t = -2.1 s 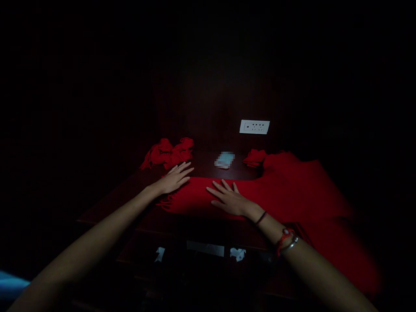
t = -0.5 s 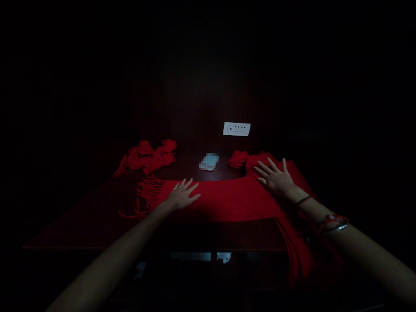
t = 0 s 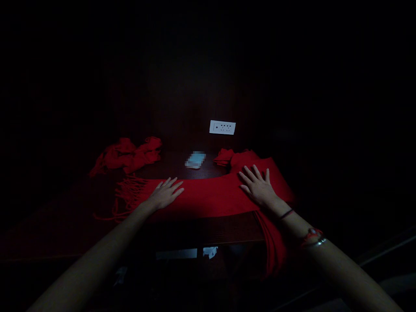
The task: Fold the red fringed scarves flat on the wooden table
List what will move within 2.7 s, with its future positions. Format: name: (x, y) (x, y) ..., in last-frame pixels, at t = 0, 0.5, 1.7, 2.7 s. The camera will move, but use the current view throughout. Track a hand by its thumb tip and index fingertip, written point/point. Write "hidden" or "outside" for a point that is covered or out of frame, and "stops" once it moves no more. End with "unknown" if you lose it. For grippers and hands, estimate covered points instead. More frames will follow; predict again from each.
red fringed scarf: (218, 197) (214, 196) (214, 196) (210, 192)
right hand: (239, 186)/(238, 173) (209, 210)/(207, 196) (256, 182)/(254, 170) (213, 205)/(209, 204)

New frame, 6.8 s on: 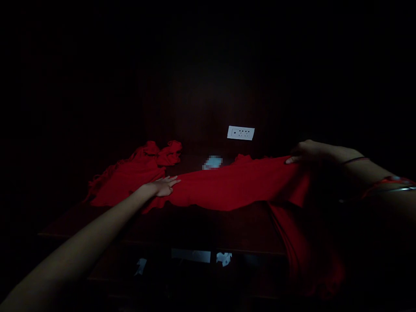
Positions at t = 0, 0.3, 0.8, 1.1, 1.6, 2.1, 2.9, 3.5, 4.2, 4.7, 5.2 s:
red fringed scarf: (211, 188) (213, 188) (215, 194) (212, 193) (215, 193) (215, 190) (220, 190) (215, 189) stops
left hand: (171, 190)/(180, 181) (165, 191)/(174, 182) (211, 184)/(209, 175) (206, 187)/(205, 179) (205, 187)/(204, 179) (195, 184)/(195, 177) (229, 193)/(223, 181) unknown

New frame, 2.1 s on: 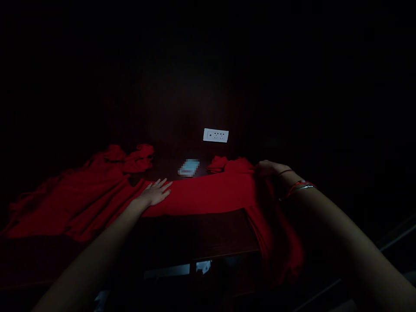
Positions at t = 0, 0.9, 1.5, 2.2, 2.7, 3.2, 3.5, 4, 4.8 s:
left hand: (169, 191)/(170, 183) (206, 197)/(200, 185) unknown
right hand: (258, 176)/(255, 173) (270, 156)/(272, 156) (252, 192)/(249, 179) (263, 179)/(265, 169) (252, 183)/(251, 175) (251, 178)/(253, 170) (205, 185)/(205, 174) (237, 185)/(235, 175) (245, 181)/(242, 171)

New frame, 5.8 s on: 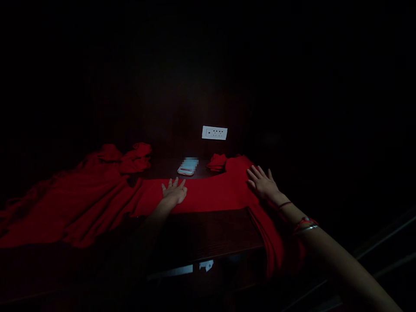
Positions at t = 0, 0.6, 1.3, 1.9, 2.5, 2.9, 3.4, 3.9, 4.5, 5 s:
red fringed scarf: (192, 195) (183, 195) (183, 196) (190, 195) (183, 195) (184, 195) (180, 196) (183, 195) (183, 196) (189, 195)
left hand: (185, 187)/(183, 180) (167, 186)/(166, 179) (171, 189)/(172, 182) unknown
right hand: (246, 181)/(245, 171) (198, 187)/(200, 180) (191, 187)/(193, 179) (236, 186)/(233, 176) (187, 193)/(189, 183) (191, 187)/(194, 179) (190, 189)/(192, 180) (193, 189)/(197, 181) (193, 188)/(196, 180) (232, 189)/(229, 181)

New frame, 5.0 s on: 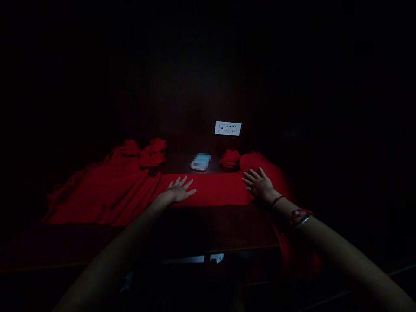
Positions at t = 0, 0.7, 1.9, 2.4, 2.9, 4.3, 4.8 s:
red fringed scarf: (202, 190) (199, 190) (186, 192) (190, 191) (195, 190) (201, 186) (202, 193)
left hand: (196, 190)/(192, 180) (196, 189)/(192, 180) (158, 186)/(162, 179) unknown
right hand: (245, 186)/(241, 178) (208, 190)/(207, 180) unknown

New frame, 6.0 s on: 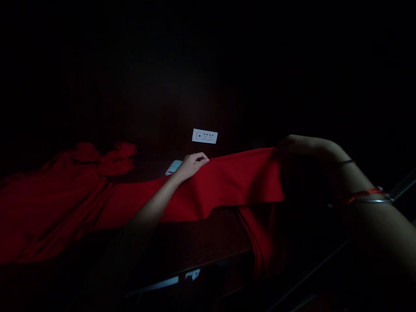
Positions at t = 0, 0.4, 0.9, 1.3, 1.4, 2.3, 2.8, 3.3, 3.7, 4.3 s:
red fringed scarf: (182, 198) (174, 203) (175, 203) (175, 202) (175, 201) (172, 198) (173, 197) (162, 196) (154, 197) (142, 196)
left hand: (209, 160)/(209, 163) (200, 184)/(202, 174) (175, 194)/(168, 185) (173, 194)/(166, 186) (172, 191)/(166, 183) (162, 189)/(155, 183) (162, 189)/(156, 182) (180, 189)/(179, 182) (191, 195)/(194, 187) (189, 194)/(190, 186)
right hand: (275, 149)/(275, 154) (256, 167)/(254, 170) (191, 180)/(190, 172) (190, 196)/(192, 187) (197, 192)/(200, 183) unknown

